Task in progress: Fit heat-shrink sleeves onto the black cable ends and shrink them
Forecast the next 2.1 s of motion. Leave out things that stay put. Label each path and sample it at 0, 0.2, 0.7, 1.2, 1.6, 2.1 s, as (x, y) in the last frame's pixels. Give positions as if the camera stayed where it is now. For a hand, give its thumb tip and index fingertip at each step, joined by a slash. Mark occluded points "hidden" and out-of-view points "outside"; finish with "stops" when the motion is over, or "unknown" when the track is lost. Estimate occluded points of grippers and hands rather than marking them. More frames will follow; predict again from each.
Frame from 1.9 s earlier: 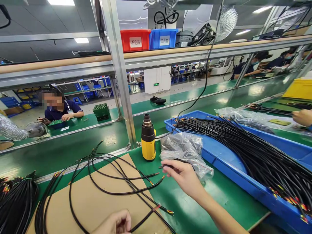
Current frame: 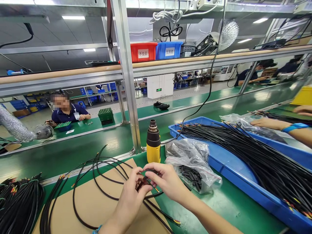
black cable with coloured wire tips: (80, 220) (79, 219) (79, 214) (77, 206) (81, 203) (82, 200)
short black heat-shrink sleeve: (145, 178) (145, 180) (137, 175) (132, 167) (134, 169) (134, 170)
left hand: (148, 186)/(146, 173) (140, 199)/(138, 196) (131, 181)/(133, 185) (129, 171)/(128, 178) (130, 173)/(131, 180) (131, 173)/(132, 181)
right hand: (147, 172)/(143, 174) (146, 174)/(144, 175) (139, 168)/(138, 170) (136, 162)/(132, 161) (133, 167)/(134, 170) (131, 172)/(130, 173)

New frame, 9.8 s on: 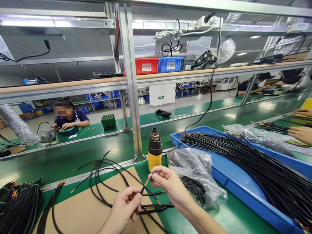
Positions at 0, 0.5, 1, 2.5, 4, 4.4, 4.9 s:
black cable with coloured wire tips: (63, 233) (57, 227) (66, 232) (71, 227) (107, 201) (97, 185) (103, 157)
short black heat-shrink sleeve: (152, 174) (152, 174) (153, 176) (135, 177) (132, 176) (141, 152) (150, 125)
left hand: (143, 192)/(145, 194) (144, 191)/(145, 193) (149, 181)/(154, 184) (134, 180)/(135, 186) (130, 179)/(132, 181) (132, 155)/(132, 158) (142, 129)/(143, 131)
right hand: (152, 175)/(151, 172) (151, 171)/(153, 171) (151, 172)/(153, 172) (135, 173)/(138, 174) (134, 177)/(132, 177) (148, 167)/(148, 150) (177, 167)/(173, 166)

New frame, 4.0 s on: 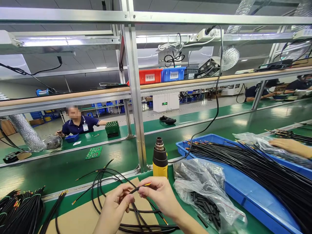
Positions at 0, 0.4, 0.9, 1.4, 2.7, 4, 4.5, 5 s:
black cable with coloured wire tips: (110, 218) (100, 199) (107, 166) (111, 165) (103, 152) (113, 152) (112, 155) (111, 154)
short black heat-shrink sleeve: (136, 189) (146, 162) (155, 133) (156, 131) (155, 131) (159, 129) (162, 130) (156, 130)
left hand: (134, 193)/(137, 194) (137, 166)/(137, 170) (147, 138)/(148, 139) (148, 135)/(148, 136) (147, 132)/(146, 139) (150, 132)/(148, 137) (154, 134)/(152, 137) (148, 134)/(148, 139)
right hand: (138, 192)/(136, 191) (154, 180)/(153, 161) (185, 180)/(181, 179) (189, 184)/(183, 181) (188, 186)/(182, 183) (186, 187)/(179, 184) stops

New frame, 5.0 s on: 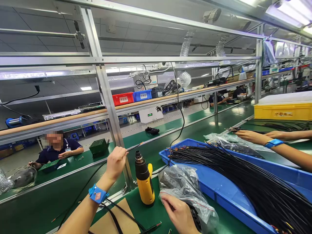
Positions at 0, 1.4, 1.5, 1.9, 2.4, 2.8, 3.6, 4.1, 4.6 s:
black cable with coloured wire tips: (90, 179) outside outside (104, 202) (105, 201) (101, 185) (108, 173) (105, 175) (93, 174)
short black heat-shrink sleeve: (134, 147) outside outside (153, 187) (139, 156) (137, 151) (133, 147) (136, 145) (134, 147)
left hand: (126, 152)/(127, 156) outside outside (141, 198)/(140, 201) (136, 170)/(134, 175) (130, 159)/(131, 161) (129, 152)/(127, 156) (128, 151)/(129, 152) (124, 154)/(127, 154)
right hand: (165, 200)/(160, 198) (179, 190)/(175, 187) (178, 191)/(175, 187) (178, 191)/(175, 188) (178, 191)/(176, 187) (177, 191)/(174, 187) (177, 191)/(173, 187) (177, 192)/(172, 188) (175, 193)/(172, 189)

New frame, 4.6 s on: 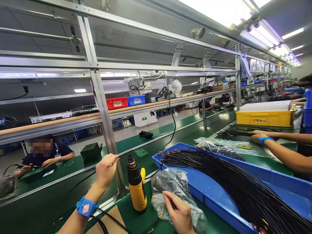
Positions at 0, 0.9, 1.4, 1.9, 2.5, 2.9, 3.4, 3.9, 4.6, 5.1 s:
black cable with coloured wire tips: (83, 181) outside hidden hidden hidden hidden hidden hidden hidden hidden
short black heat-shrink sleeve: hidden hidden hidden hidden (167, 208) (133, 221) (128, 227) (129, 226) outside (113, 229)
left hand: (117, 158)/(119, 159) outside unknown
right hand: (167, 198)/(163, 194) (180, 226)/outside (179, 232)/outside (175, 225)/(170, 223) (169, 214)/(165, 213) (134, 218)/(135, 216) (129, 216)/(133, 217) (129, 216)/(133, 219) (123, 224)/(128, 227) (115, 217)/(120, 220)

